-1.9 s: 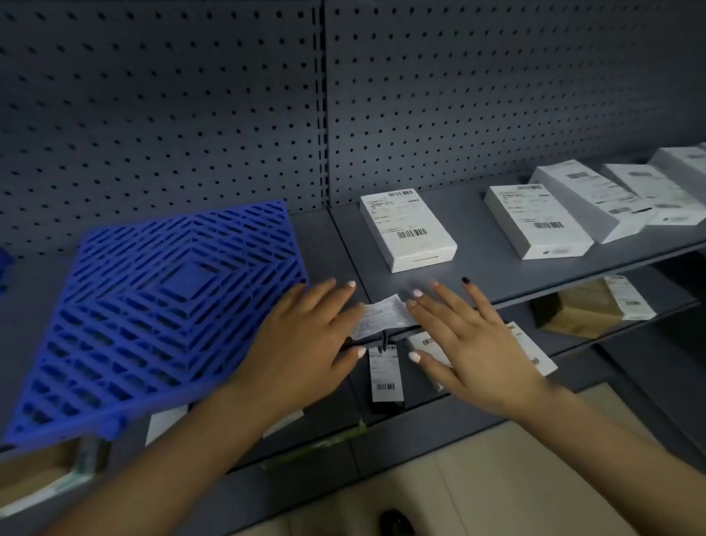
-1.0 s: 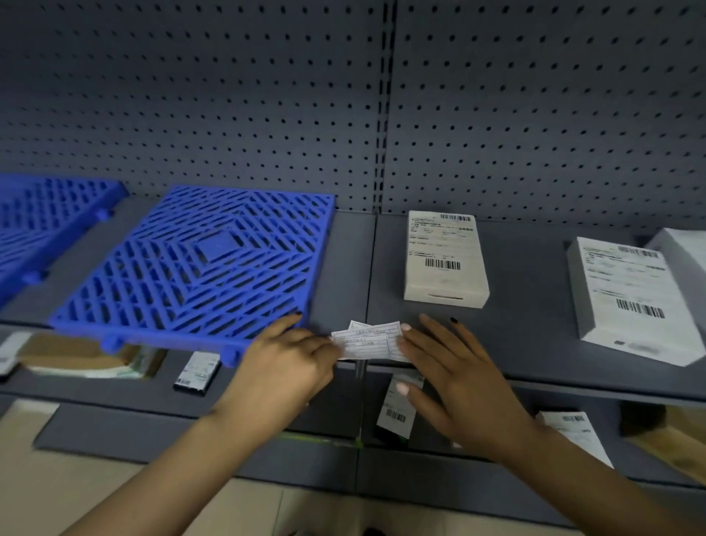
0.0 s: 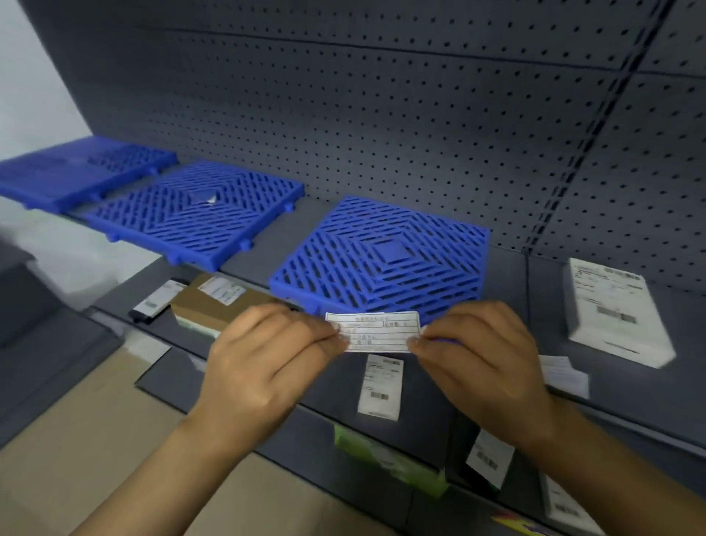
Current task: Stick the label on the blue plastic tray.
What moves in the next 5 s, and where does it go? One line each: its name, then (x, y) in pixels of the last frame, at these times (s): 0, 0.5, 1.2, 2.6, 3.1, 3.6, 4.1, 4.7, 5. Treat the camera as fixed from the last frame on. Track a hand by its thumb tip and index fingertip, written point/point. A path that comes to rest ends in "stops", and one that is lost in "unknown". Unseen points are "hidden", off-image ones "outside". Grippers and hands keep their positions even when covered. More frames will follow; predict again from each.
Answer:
white paper label: (373, 332) (31, 347) outside (17, 183) stops
left hand: (330, 334)/(335, 332) outside outside outside/(11, 183) outside (5, 184)/(23, 155) (55, 286)/(108, 246) (340, 389)/(400, 353) (450, 377)/(495, 349)
right hand: (412, 335)/(413, 330) (76, 337)/(88, 341) (15, 231)/(7, 222) (15, 189)/(25, 187) (7, 184)/(24, 175) (19, 195)/(40, 178) (66, 332)/(102, 298) (369, 483)/(407, 441) (497, 460)/(524, 421)

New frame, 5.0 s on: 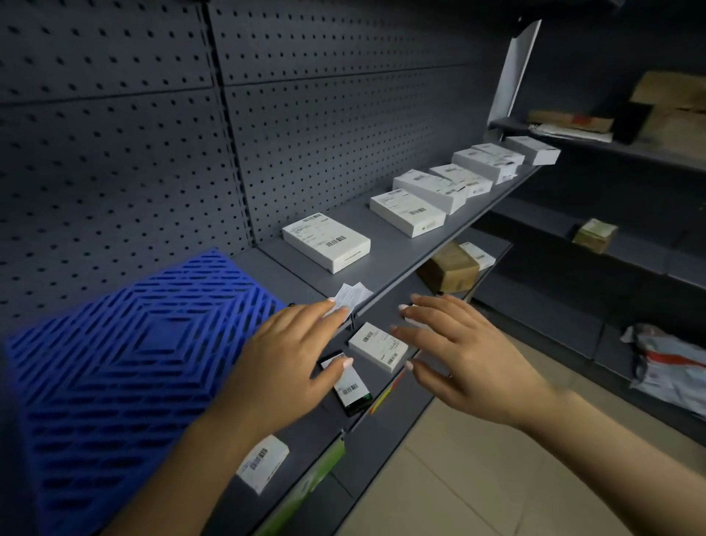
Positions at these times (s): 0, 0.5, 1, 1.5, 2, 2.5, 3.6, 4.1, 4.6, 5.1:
white paper label: (351, 296) (351, 296) (350, 296) (362, 286) (355, 297) outside hidden outside outside hidden
left hand: (348, 355)/(342, 313) (349, 319)/(338, 299) (355, 318)/(341, 321) (353, 297)/(347, 298) (343, 319)/(339, 313) outside unknown
right hand: (409, 360)/(394, 329) (392, 298)/(377, 285) (384, 299)/(368, 295) (383, 285)/(376, 272) (367, 281)/(371, 276) outside outside outside outside outside

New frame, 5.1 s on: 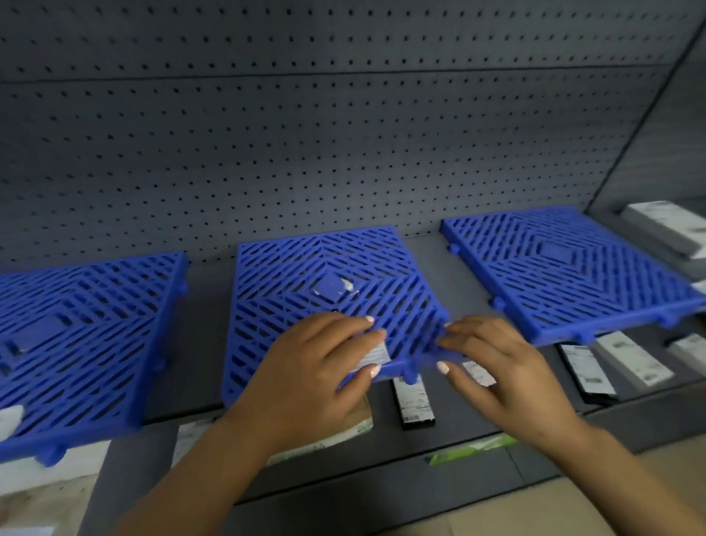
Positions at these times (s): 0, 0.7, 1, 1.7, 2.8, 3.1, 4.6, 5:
white paper label: outside outside outside outside outside outside (612, 303) (602, 303)
left hand: (373, 363)/(378, 332) outside outside outside outside outside (637, 316)/(615, 298) outside/(695, 245)
right hand: (443, 360)/(440, 341) outside outside outside outside outside (676, 303)/(656, 293) outside

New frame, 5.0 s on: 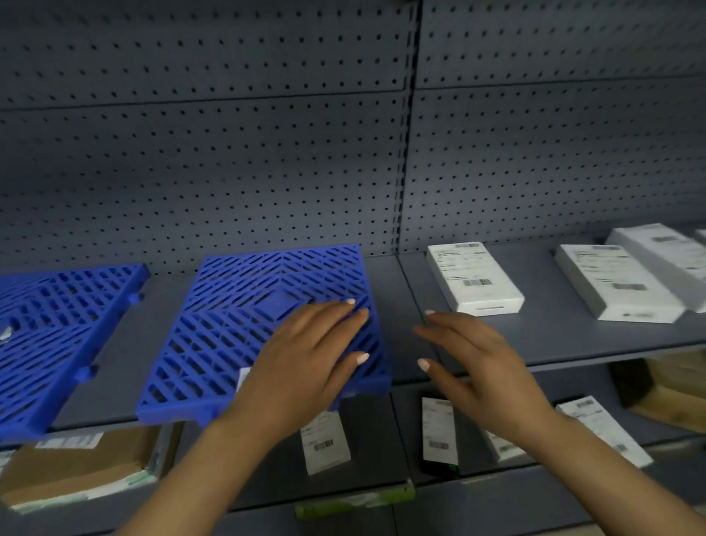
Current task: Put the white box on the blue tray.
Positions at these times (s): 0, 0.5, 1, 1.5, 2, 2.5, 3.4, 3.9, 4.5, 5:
white box with barcodes: (474, 277) (474, 277) (474, 277) (471, 274) (370, 256) (229, 291) (239, 291) stops
white box with barcodes: (618, 283) (618, 283) (618, 283) (599, 276) (488, 260) (339, 281) (342, 296) stops
left hand: (361, 351)/(358, 312) (559, 293)/(513, 254) (546, 298)/(503, 265) (537, 294)/(506, 268) (423, 287)/(405, 257) (261, 319)/(256, 294) (359, 275)/(356, 203) outside outside outside
right hand: (424, 358)/(418, 328) (600, 313)/(595, 278) (601, 315)/(594, 281) (596, 310)/(592, 271) (491, 306)/(486, 261) (321, 328)/(327, 273) (394, 299)/(392, 232) outside outside outside

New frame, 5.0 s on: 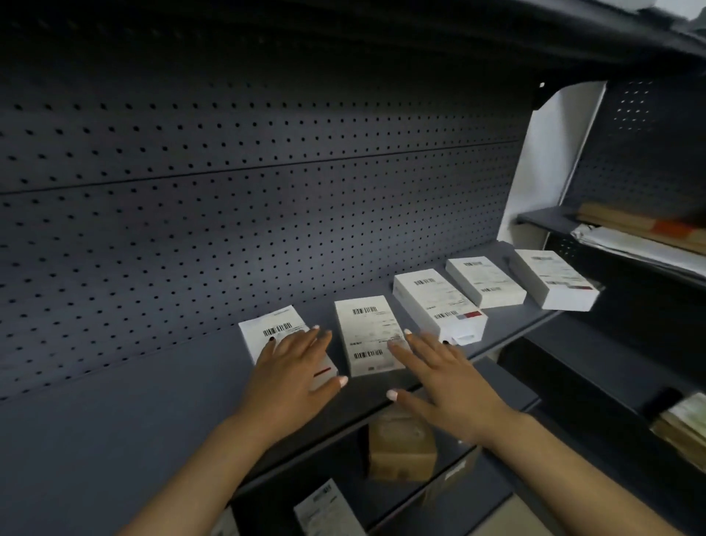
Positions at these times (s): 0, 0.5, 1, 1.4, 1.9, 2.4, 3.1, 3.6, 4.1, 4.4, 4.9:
thick white box with red mark: (286, 346) (286, 346) (284, 355) (267, 355) outside outside outside outside outside outside hidden
flat white box with two barcodes: (371, 334) (371, 334) (365, 328) (359, 314) (219, 396) outside outside outside outside stops
left hand: (343, 377)/(329, 322) (353, 366)/(308, 330) (350, 374)/(305, 350) (342, 382)/(297, 339) outside/(27, 529) unknown
right hand: (397, 394)/(388, 337) (356, 365)/(357, 324) (360, 362)/(354, 331) (373, 356)/(350, 325) (232, 492)/(206, 426) outside outside outside unknown

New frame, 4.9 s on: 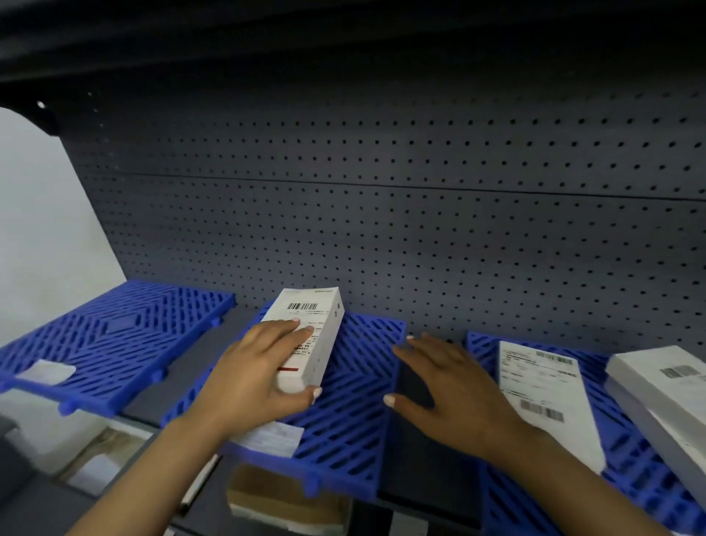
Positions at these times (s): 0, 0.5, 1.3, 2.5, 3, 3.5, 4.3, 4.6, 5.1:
thick white box with red mark: (302, 337) (287, 330) (191, 321) (171, 297) (171, 297) hidden hidden hidden hidden
left hand: (317, 388)/(308, 329) (243, 369)/(258, 313) (111, 356)/(130, 304) (42, 334)/(97, 290) outside/(171, 468) unknown
right hand: (392, 397)/(391, 336) (282, 376)/(315, 334) (139, 352)/(186, 306) (27, 361)/(93, 330) outside unknown

